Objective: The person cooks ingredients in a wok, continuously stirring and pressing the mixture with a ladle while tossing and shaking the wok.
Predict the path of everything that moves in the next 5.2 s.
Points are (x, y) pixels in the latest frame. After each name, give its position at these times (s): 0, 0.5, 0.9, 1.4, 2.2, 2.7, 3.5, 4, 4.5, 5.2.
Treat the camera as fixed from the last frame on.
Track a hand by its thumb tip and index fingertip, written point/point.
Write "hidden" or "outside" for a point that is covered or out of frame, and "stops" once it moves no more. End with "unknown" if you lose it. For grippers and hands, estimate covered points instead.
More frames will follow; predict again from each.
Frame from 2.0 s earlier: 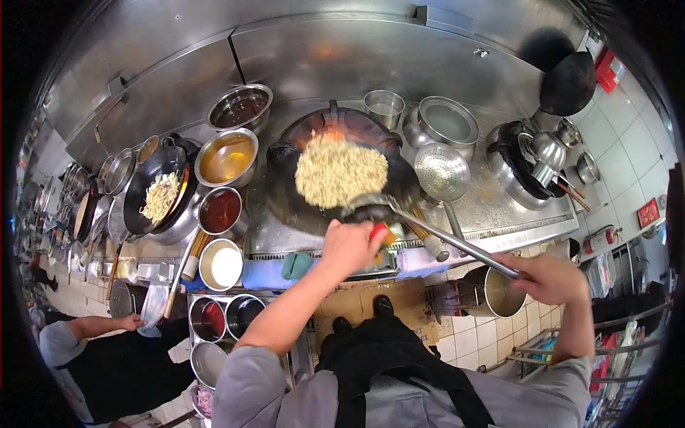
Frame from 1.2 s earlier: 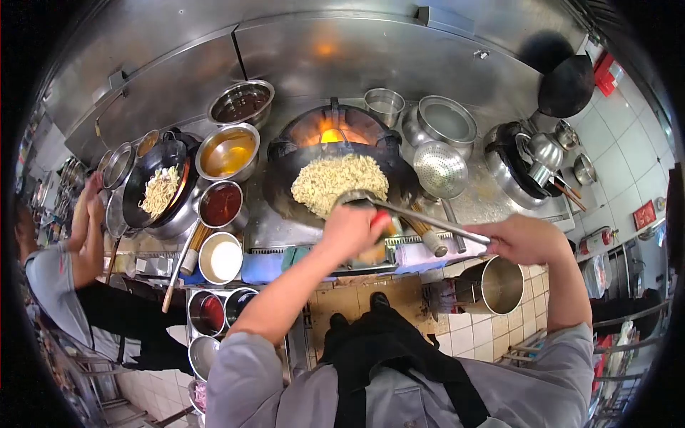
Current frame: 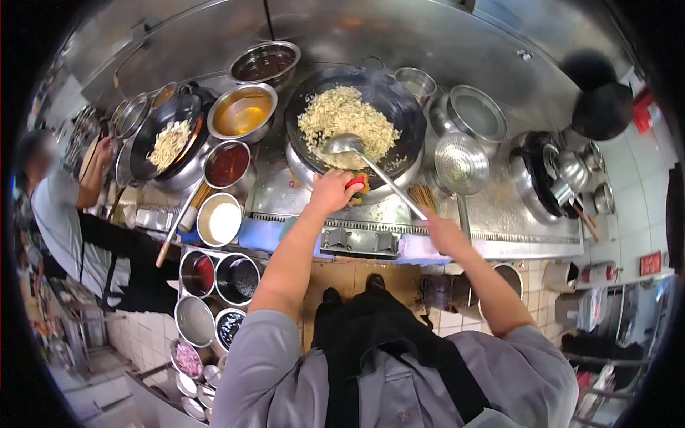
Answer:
large black wok: (356, 125) (356, 130) (361, 169) (353, 138) (354, 128) (358, 135) (358, 135) (358, 135) (358, 127) (358, 124)
long steel ladle: (385, 179) (382, 175) (442, 231) (393, 174) (446, 123) (399, 143) (395, 149) (455, 176) (405, 182) (396, 140)
red and yellow cloth: (356, 187) (360, 189) (396, 214) (380, 198) (382, 180) (370, 243) stops
green cloth: (294, 231) (294, 231) (294, 231) (294, 231) (294, 231) (294, 231) (333, 272) (341, 196) (354, 188) (350, 189)
left hand: (361, 186)/(351, 181) (363, 189)/(352, 186) (397, 210)/(378, 212) (386, 208)/(375, 211) (382, 184)/(380, 177) (340, 240)/(329, 208) (328, 263)/(335, 261) (328, 172)/(344, 188) (353, 173)/(357, 182) (355, 173)/(358, 181)
right hand: (429, 217)/(425, 200) (416, 221)/(419, 202) (512, 294)/(499, 256) (440, 237)/(432, 208) (499, 221)/(500, 173) (429, 175)/(424, 165) (412, 190)/(413, 179) (489, 211)/(482, 192) (439, 216)/(434, 199) (411, 188)/(412, 171)

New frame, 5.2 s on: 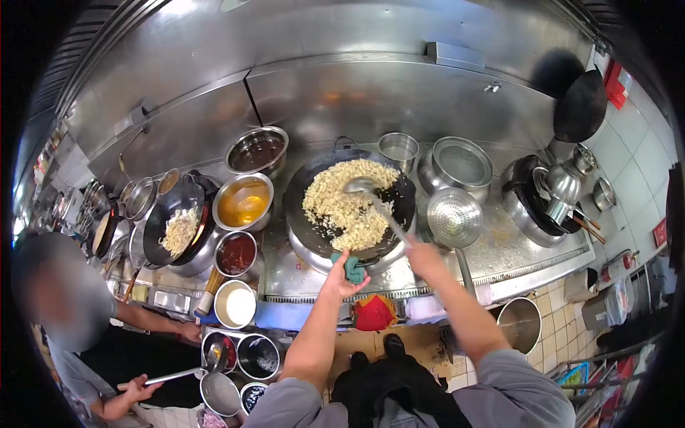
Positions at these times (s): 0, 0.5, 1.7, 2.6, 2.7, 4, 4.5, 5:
large black wok: (350, 203) (353, 230) (354, 224) (352, 206) (352, 205) (354, 246) (354, 226) (365, 230)
long steel ladle: (385, 214) (428, 294) (386, 259) (395, 221) (385, 219) (420, 295) (407, 249) (405, 290)
green cloth: (350, 267) (358, 299) (363, 301) (345, 263) (346, 263) (357, 312) (356, 292) (359, 297)
left hand: (352, 252)/(357, 259) (361, 284)/(364, 285) (367, 284)/(371, 285) (346, 251)/(350, 258) (347, 249)/(350, 258) (360, 290)/(366, 294) (364, 276)/(367, 281) (366, 280)/(370, 282)
right hand: (407, 256)/(405, 240) (476, 330)/(464, 303) (424, 302)/(421, 282) (424, 254)/(422, 242) (408, 253)/(407, 241) (469, 325)/(452, 299) (442, 290)/(438, 269) (415, 289)/(410, 294)

